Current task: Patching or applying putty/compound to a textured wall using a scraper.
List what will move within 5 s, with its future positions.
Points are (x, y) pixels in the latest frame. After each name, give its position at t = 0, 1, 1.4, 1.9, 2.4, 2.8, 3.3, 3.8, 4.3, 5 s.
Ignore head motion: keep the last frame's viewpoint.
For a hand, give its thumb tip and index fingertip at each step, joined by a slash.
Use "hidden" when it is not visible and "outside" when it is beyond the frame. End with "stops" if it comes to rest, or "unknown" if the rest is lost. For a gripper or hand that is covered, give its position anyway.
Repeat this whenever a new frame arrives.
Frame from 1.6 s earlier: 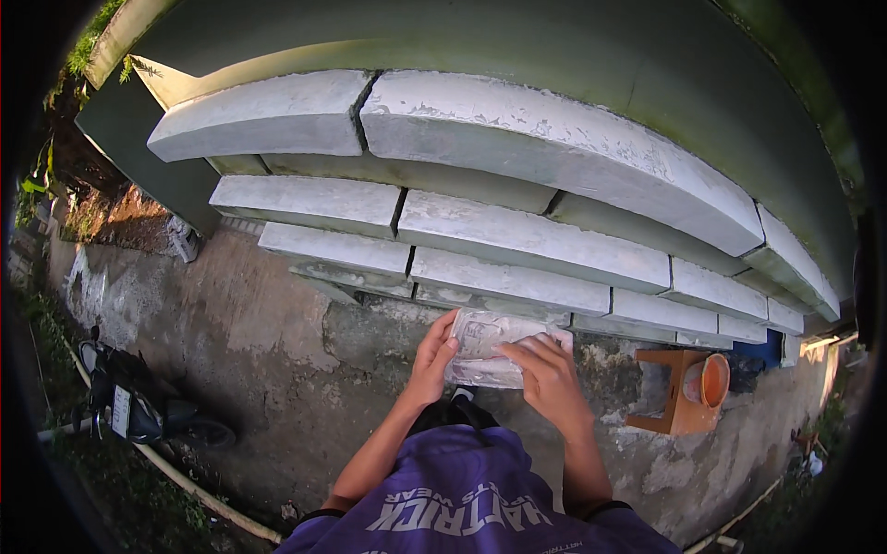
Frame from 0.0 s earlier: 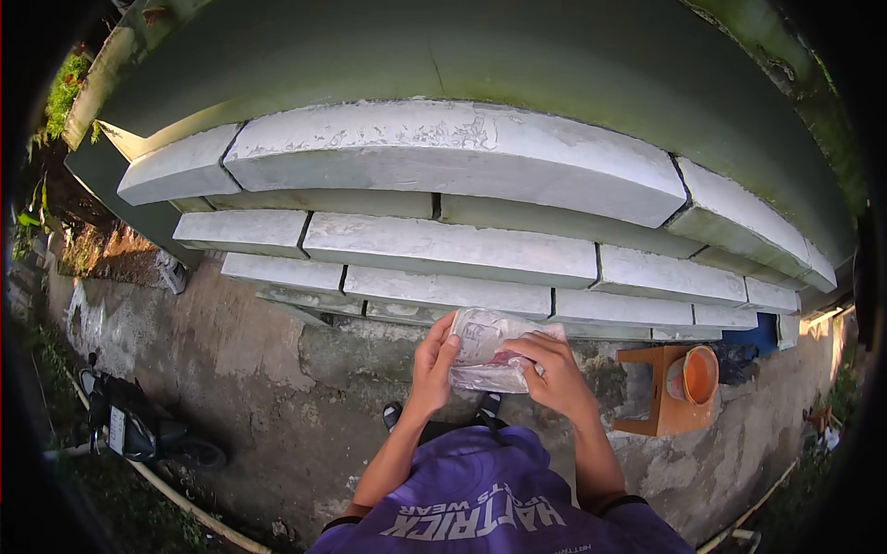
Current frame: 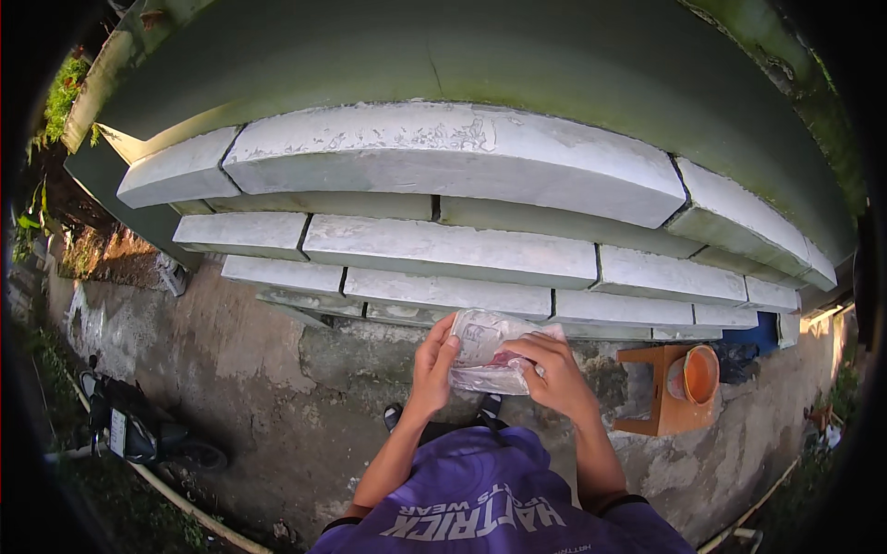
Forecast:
clear plastic putty tray: (491, 353) (408, 387) (418, 397) (415, 379) (406, 372) (414, 374) (419, 378) (417, 383) (414, 384) (410, 380)
red putty scraper: (507, 356) (463, 364) (516, 370) (520, 125) (538, 141) (530, 124) (588, 123) (536, 144) (510, 140) (527, 156)
left hand: (454, 339)/(458, 315) (366, 359)/(384, 349) (374, 367)/(391, 359) (363, 358)/(381, 349) (354, 357)/(371, 349) (364, 356)/(380, 348) (369, 361)/(384, 352) (366, 364)/(382, 355) (364, 365)/(379, 356) (359, 361)/(374, 353)
right hand: (526, 366)/(506, 348) (475, 375)/(485, 354) (509, 399)/(532, 371) (559, 167)/(534, 129) (556, 178)/(539, 145) (555, 140)/(534, 124) (608, 152)/(572, 126) (568, 180)/(538, 151) (530, 168)/(514, 144) (542, 188)/(515, 159)

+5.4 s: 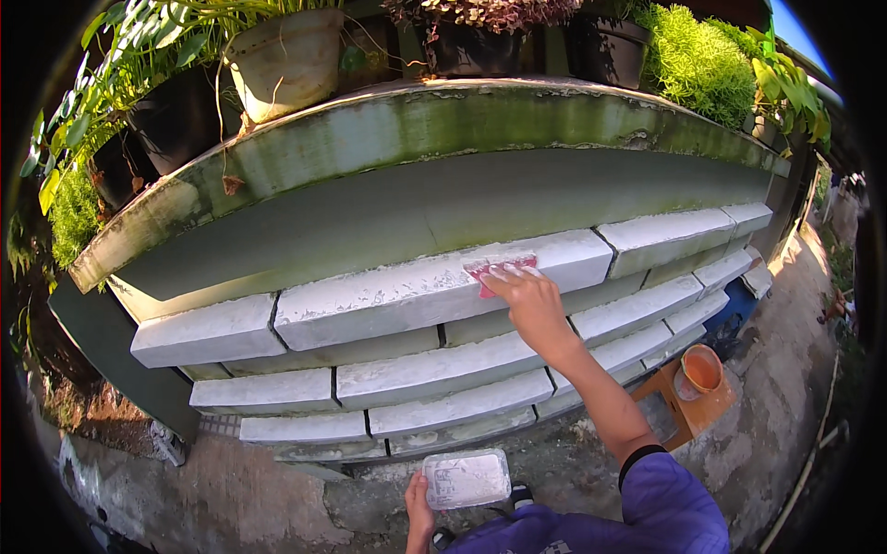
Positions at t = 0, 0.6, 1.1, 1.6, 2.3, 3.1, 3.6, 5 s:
clear plastic putty tray: (466, 479) (465, 482) (470, 481) (466, 481) (458, 483) (462, 479) (454, 481) (493, 445)
red putty scraper: (498, 271) (496, 291) (490, 265) (466, 269) (453, 301) (500, 265) (528, 268) (497, 409)
left hand: (419, 478)/(429, 471) (417, 482)/(426, 475) (422, 481)/(430, 474) (420, 482)/(431, 476) (408, 487)/(426, 484) (407, 480)/(430, 480) (402, 486)/(423, 484) (459, 453)/(452, 437)
right hand: (511, 295)/(489, 280) (519, 300)/(493, 285) (503, 290)/(481, 276) (486, 297)/(459, 280) (475, 313)/(453, 301) (527, 277)/(502, 267) (556, 280)/(528, 267) (515, 408)/(500, 402)

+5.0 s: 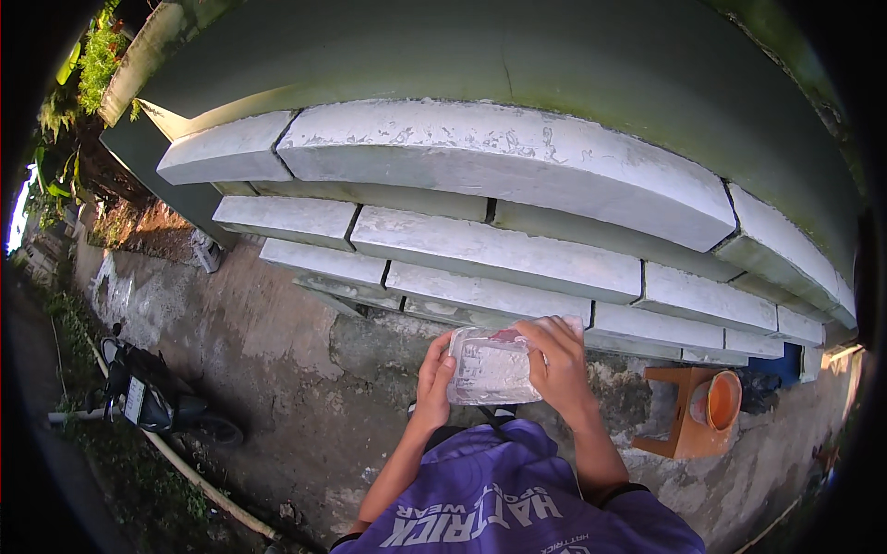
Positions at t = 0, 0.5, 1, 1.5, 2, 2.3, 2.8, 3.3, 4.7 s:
clear plastic putty tray: (491, 367) (492, 380) (477, 387) (473, 395) (483, 370) (497, 363) (505, 354) (485, 351) (480, 363)
red putty scraper: (513, 335) (515, 347) (493, 366) (494, 371) (495, 371) (512, 352) (513, 361) (495, 359) (514, 365)
left hand: (449, 358)/(454, 334) (449, 365)/(456, 343) (436, 365)/(447, 346) (433, 366)/(446, 350) (444, 347)/(454, 333) (457, 338)/(467, 324) (468, 326)/(478, 314) (445, 327)/(455, 315) (436, 345)/(447, 329)
right hand: (534, 345)/(520, 329) (536, 358)/(522, 342) (514, 379)/(504, 357) (509, 377)/(505, 351) (514, 378)/(502, 358) (532, 360)/(523, 336) (529, 373)/(519, 352) (512, 366)/(507, 344) (530, 377)/(543, 365)

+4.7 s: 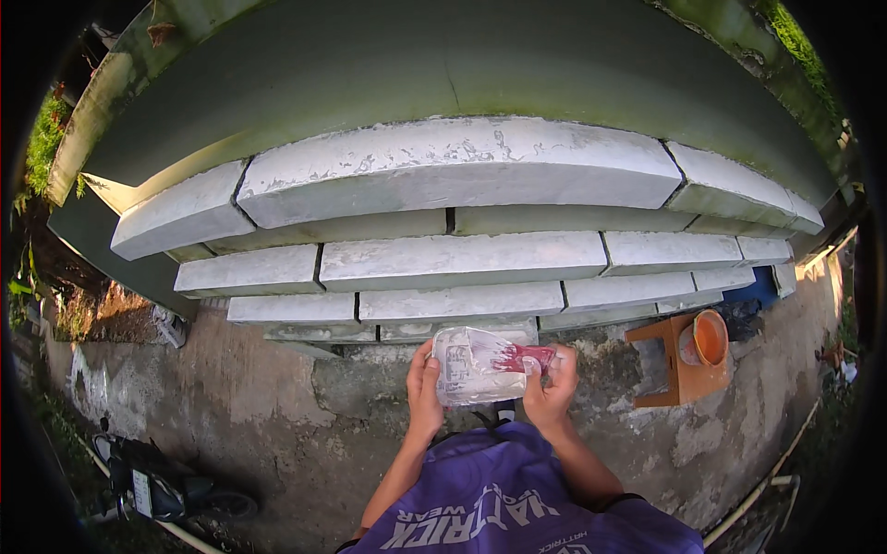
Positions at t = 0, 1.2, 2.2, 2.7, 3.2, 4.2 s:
clear plastic putty tray: (478, 366) (452, 365) (464, 366) (468, 369) (472, 370) (515, 350)
red putty scraper: (511, 357) (621, 122) (659, 124) (660, 128) (677, 130) (697, 142)
left hand: (432, 359)/(437, 343) (394, 365)/(403, 352) (405, 363)/(411, 351) (410, 365)/(417, 353) (415, 365)/(421, 354) (462, 352)/(465, 337)
right hand: (530, 364)/(539, 350) (648, 146)/(658, 129) (672, 148)/(679, 141) (679, 151)/(684, 141) (688, 156)/(697, 140) (710, 170)/(716, 160)

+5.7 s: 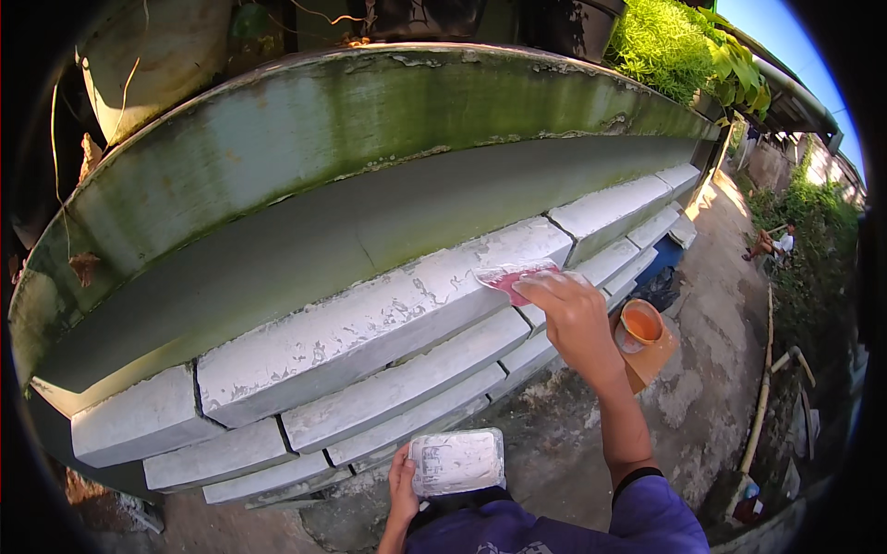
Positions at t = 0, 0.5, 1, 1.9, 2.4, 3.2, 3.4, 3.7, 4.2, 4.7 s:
clear plastic putty tray: (456, 463) (460, 458) (463, 453) (466, 450) (468, 448) (475, 449) (473, 456) (464, 456) (458, 461) (456, 458)
red putty scraper: (514, 281) (572, 226) (541, 225) (490, 277) (507, 258) (536, 245) (538, 248) (528, 257) (484, 274) (468, 280)
right hand: (554, 294)/(532, 278) (593, 231)/(577, 219) (559, 239)/(548, 229) (492, 316)/(479, 290) (534, 286)/(507, 272) (566, 271)/(542, 259) (565, 271)/(545, 258) (562, 283)/(538, 270) (523, 309)/(494, 294) (505, 317)/(474, 301)

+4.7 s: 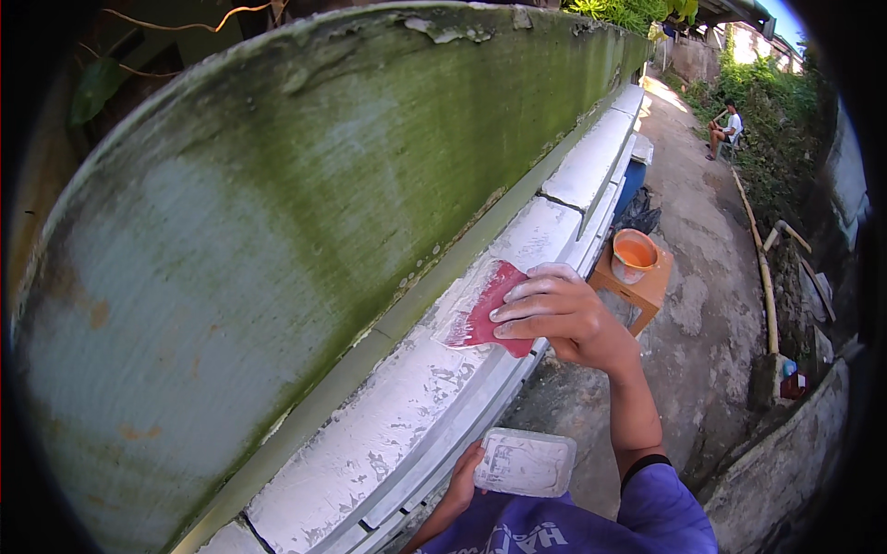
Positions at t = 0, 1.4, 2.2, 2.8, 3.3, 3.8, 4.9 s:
clear plastic putty tray: (525, 463) (525, 456) (542, 463) (563, 434) (588, 444) (600, 478) (590, 504)
red putty scraper: (491, 309) (502, 320) (525, 289) (570, 268) (562, 230) (539, 231) (527, 239)
left hand: (477, 450)/(490, 443) (478, 447)/(489, 438) (494, 457)/(503, 447) (522, 459)/(531, 447) (558, 481)/(564, 464) (573, 519)/(573, 504) (567, 544)/(566, 524)
right hand: (544, 331)/(510, 332) (550, 332)/(520, 335) (568, 298)/(546, 300) (596, 258)/(585, 264) (586, 230)/(576, 227) (562, 239)/(547, 242) (551, 240)/(532, 243)

